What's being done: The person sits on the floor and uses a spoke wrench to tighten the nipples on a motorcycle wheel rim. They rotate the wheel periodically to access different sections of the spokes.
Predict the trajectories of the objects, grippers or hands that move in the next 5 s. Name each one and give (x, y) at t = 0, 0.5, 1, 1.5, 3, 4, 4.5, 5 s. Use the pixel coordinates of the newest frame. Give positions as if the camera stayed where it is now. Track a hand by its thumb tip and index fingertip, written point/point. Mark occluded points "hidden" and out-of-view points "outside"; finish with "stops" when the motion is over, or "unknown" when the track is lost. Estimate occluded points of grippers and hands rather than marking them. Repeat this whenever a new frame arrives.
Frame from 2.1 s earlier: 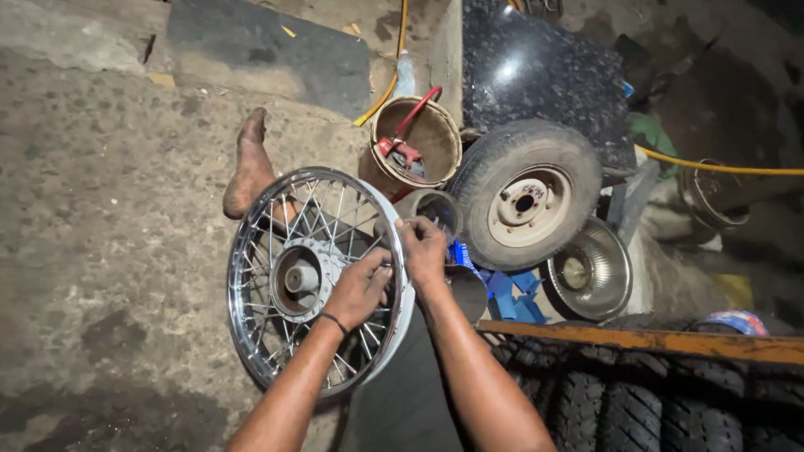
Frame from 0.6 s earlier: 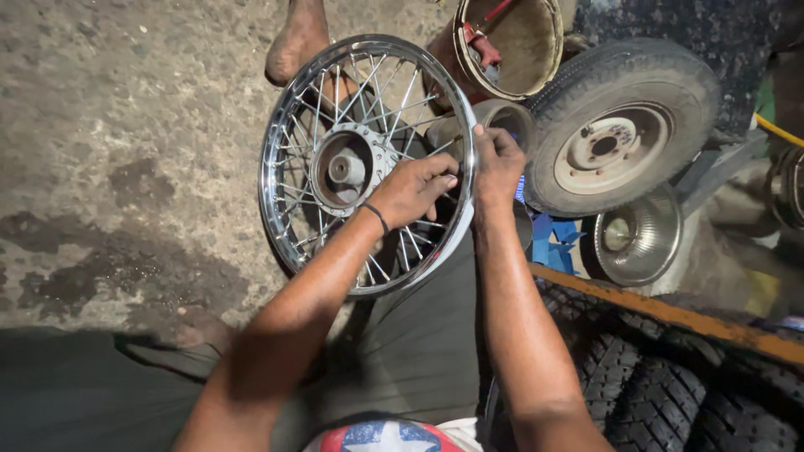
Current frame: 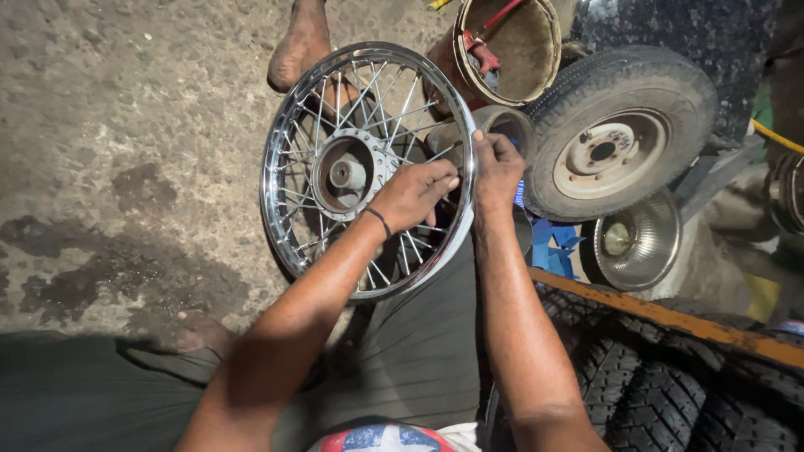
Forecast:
left hand: (456, 184)/(456, 182) (454, 188)/(456, 179) (454, 187)/(455, 177) (455, 184)/(454, 180) (459, 192)/(458, 205) (433, 227)/(442, 216) (438, 227)/(442, 215) (439, 228)/(442, 215)

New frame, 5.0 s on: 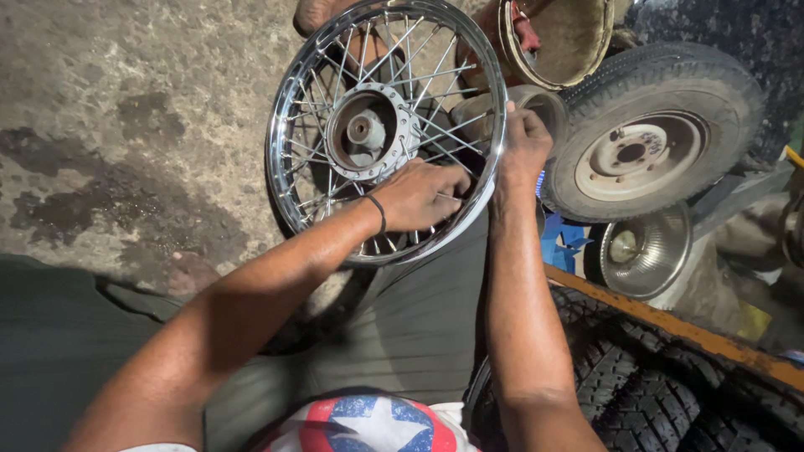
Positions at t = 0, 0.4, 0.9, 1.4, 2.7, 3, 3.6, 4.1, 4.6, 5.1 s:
chrome spoked motorcycle wheel: (381, 132) (380, 132) (380, 133) (380, 137) (377, 136) (377, 138) (375, 134) (371, 132) (196, 133) (181, 133)
small metal spoke wrench: hidden hidden hidden (485, 215) (466, 252) (451, 250) (513, 229) (406, 212) (273, 191) (104, 165)
left hand: (452, 203)/(457, 190) (460, 203)/(460, 196) (457, 202)/(458, 193) (455, 204)/(452, 197) (452, 211)/(450, 195) (449, 213)/(460, 208) (453, 207)/(453, 196) (462, 215)/(440, 204) (29, 63)/(96, 72) (24, 99)/(90, 91)
right hand: (512, 102)/(501, 116) (511, 102)/(500, 119) (526, 108)/(520, 114) (439, 219)/(502, 178) (427, 236)/(505, 186) (425, 233)/(486, 184) (532, 207)/(536, 178) (512, 211)/(515, 182) (265, 154)/(271, 133) (90, 177)/(71, 154)

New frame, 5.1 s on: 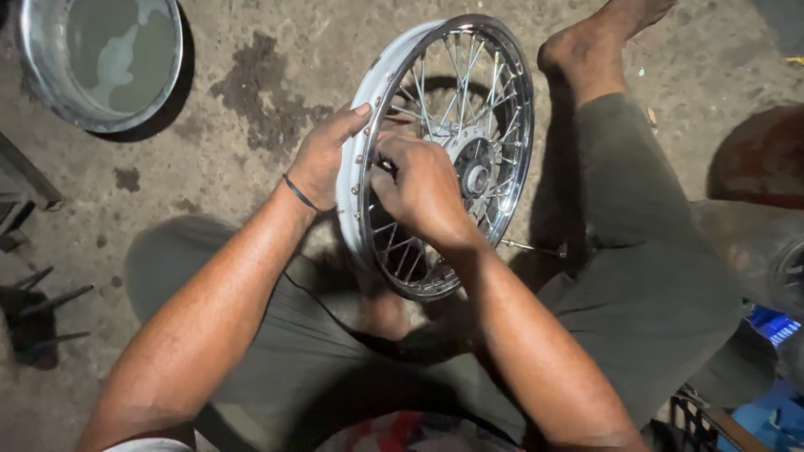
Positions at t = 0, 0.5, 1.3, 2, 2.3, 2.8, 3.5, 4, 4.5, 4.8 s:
chrome spoked motorcycle wheel: (443, 159) (444, 158) (444, 158) (443, 158) (445, 158) (443, 158) (446, 159) (531, 193) (556, 215) (546, 210)
small metal spoke wrench: (384, 167) (390, 167) (394, 164) (388, 166) (394, 163) (394, 164) (395, 165) (666, 179) (757, 238) (730, 228)
left hand: (365, 107)/(398, 109) (369, 99)/(407, 107) (370, 98)/(412, 108) (367, 98)/(407, 105) (372, 97)/(398, 115) (372, 98)/(408, 106) (374, 98)/(407, 105) (573, 203)/(565, 171) (666, 255)/(670, 256) (655, 260)/(655, 256)
right hand: (373, 172)/(370, 152) (374, 173)/(372, 145) (376, 173)/(376, 149) (375, 176)/(378, 149) (381, 170)/(380, 148) (382, 172)/(387, 148) (385, 167)/(391, 151) (635, 182)/(631, 174) (739, 209)/(728, 220) (721, 206)/(713, 220)

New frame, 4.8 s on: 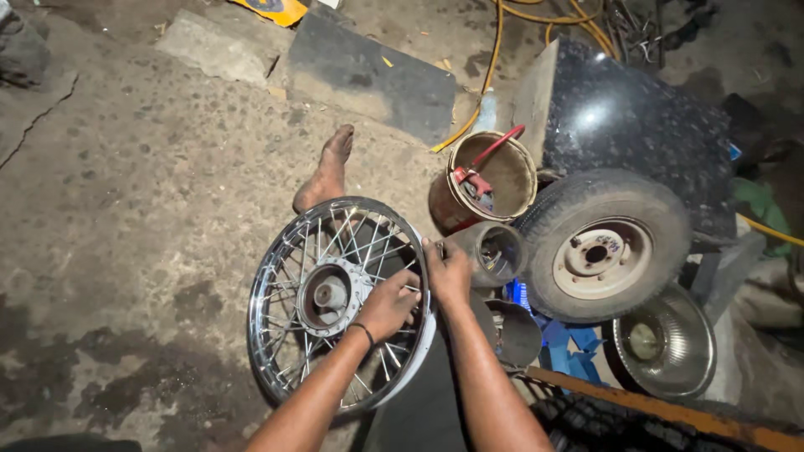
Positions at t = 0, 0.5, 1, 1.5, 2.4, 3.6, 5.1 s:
chrome spoked motorcycle wheel: (338, 303) (337, 302) (337, 308) (339, 305) (333, 300) (335, 306) (338, 283)
small metal spoke wrench: (442, 251) (441, 265) (440, 281) (438, 298) (444, 297) (444, 320) (452, 286)
left hand: (419, 294)/(420, 291) (414, 289)/(418, 290) (411, 296)/(416, 296) (407, 298)/(413, 294) (419, 298)/(421, 291) (425, 305)/(431, 317) (433, 274)/(440, 285)
right hand: (428, 242)/(434, 251) (452, 274)/(454, 267) (429, 304)/(438, 293) (428, 304)/(434, 291) (431, 303)/(437, 289) (429, 326)/(435, 313) (442, 288)/(444, 278)

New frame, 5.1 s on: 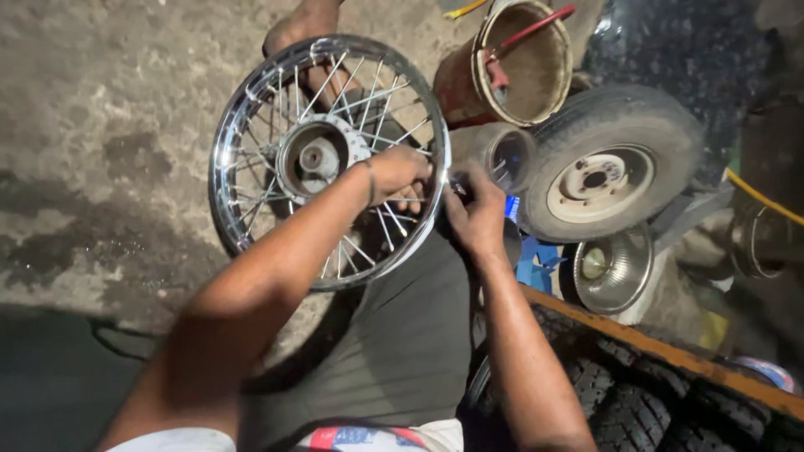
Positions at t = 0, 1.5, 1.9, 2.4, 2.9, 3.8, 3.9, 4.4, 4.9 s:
chrome spoked motorcycle wheel: (325, 162) (325, 163) (326, 164) (326, 164) (322, 173) (250, 201) (245, 193) (222, 180) (210, 164)
small metal spoke wrench: (459, 188) (456, 191) (455, 191) (456, 192) (440, 172) (240, 199) (221, 185) (185, 166) (166, 171)
left hand: (435, 171)/(440, 184) (415, 208)/(415, 197) (414, 212)/(415, 196) (416, 208)/(412, 201) (417, 209)/(406, 197) (182, 160)/(208, 147) (168, 149)/(202, 135) (113, 135)/(174, 116) (84, 150)/(148, 138)
right hand: (446, 189)/(451, 179) (445, 189)/(453, 178) (445, 188)/(453, 177) (444, 193)/(449, 178) (425, 174)/(447, 156) (229, 213)/(202, 183) (212, 200)/(187, 166) (172, 176)/(154, 149) (140, 179)/(146, 162)

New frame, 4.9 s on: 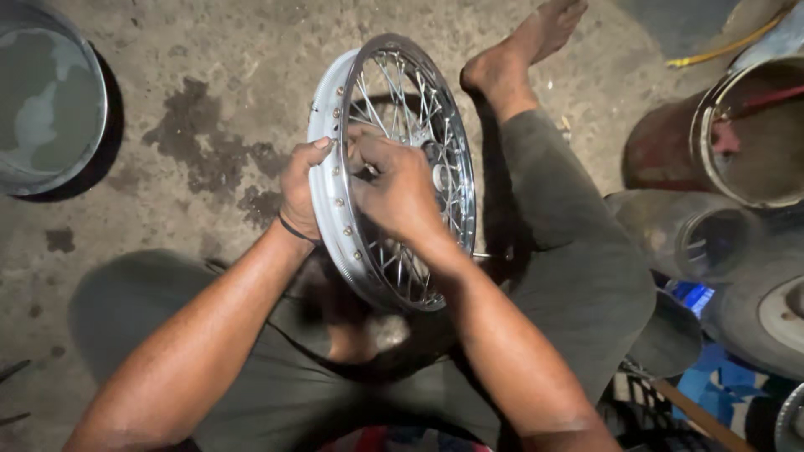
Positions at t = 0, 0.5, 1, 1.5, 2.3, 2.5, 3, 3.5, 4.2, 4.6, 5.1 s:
chrome spoked motorcycle wheel: (397, 173) (401, 171) (399, 171) (399, 170) (407, 177) (433, 196) (509, 229) (523, 207) (516, 231) stops
small metal spoke wrench: (366, 172) (355, 177) (353, 172) (347, 176) (363, 180) (466, 190) hidden hidden hidden hidden hidden
left hand: (320, 144)/(361, 143) (318, 142)/(367, 131) (316, 132)/(360, 134) (308, 135)/(362, 130) (335, 142)/(377, 133) (440, 176)/(440, 146) (581, 234)/(553, 237) (600, 221)/(593, 207) (596, 279)/(607, 266) (587, 294)/(600, 277) (587, 278)/(582, 261)
right hand: (347, 174)/(355, 161) (348, 187)/(343, 167) (346, 184)/(350, 160) (341, 184)/(336, 167) (359, 187)/(351, 156) (436, 185)/(446, 164) (647, 170)/(642, 162) (689, 139)/(689, 134) (678, 188)/(677, 186) (686, 204)/(670, 206) (685, 184)/(682, 182)

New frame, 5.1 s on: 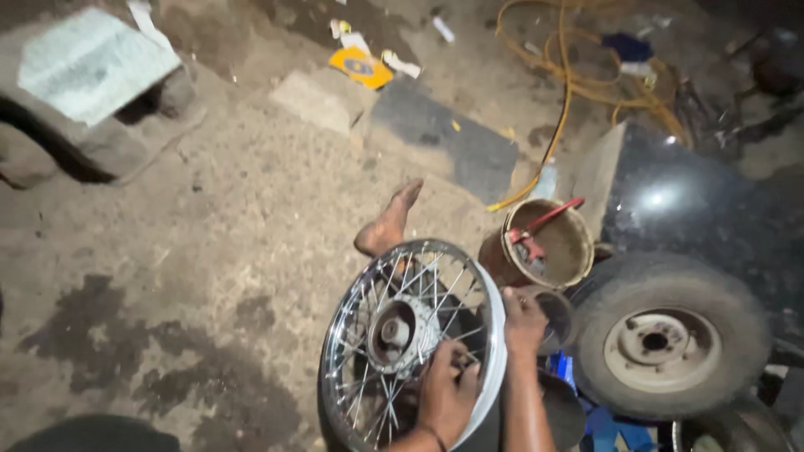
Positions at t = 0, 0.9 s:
left hand: (470, 368)/(462, 354) (465, 372)/(467, 391)
right hand: (507, 282)/(507, 282) (480, 401)/(490, 392)

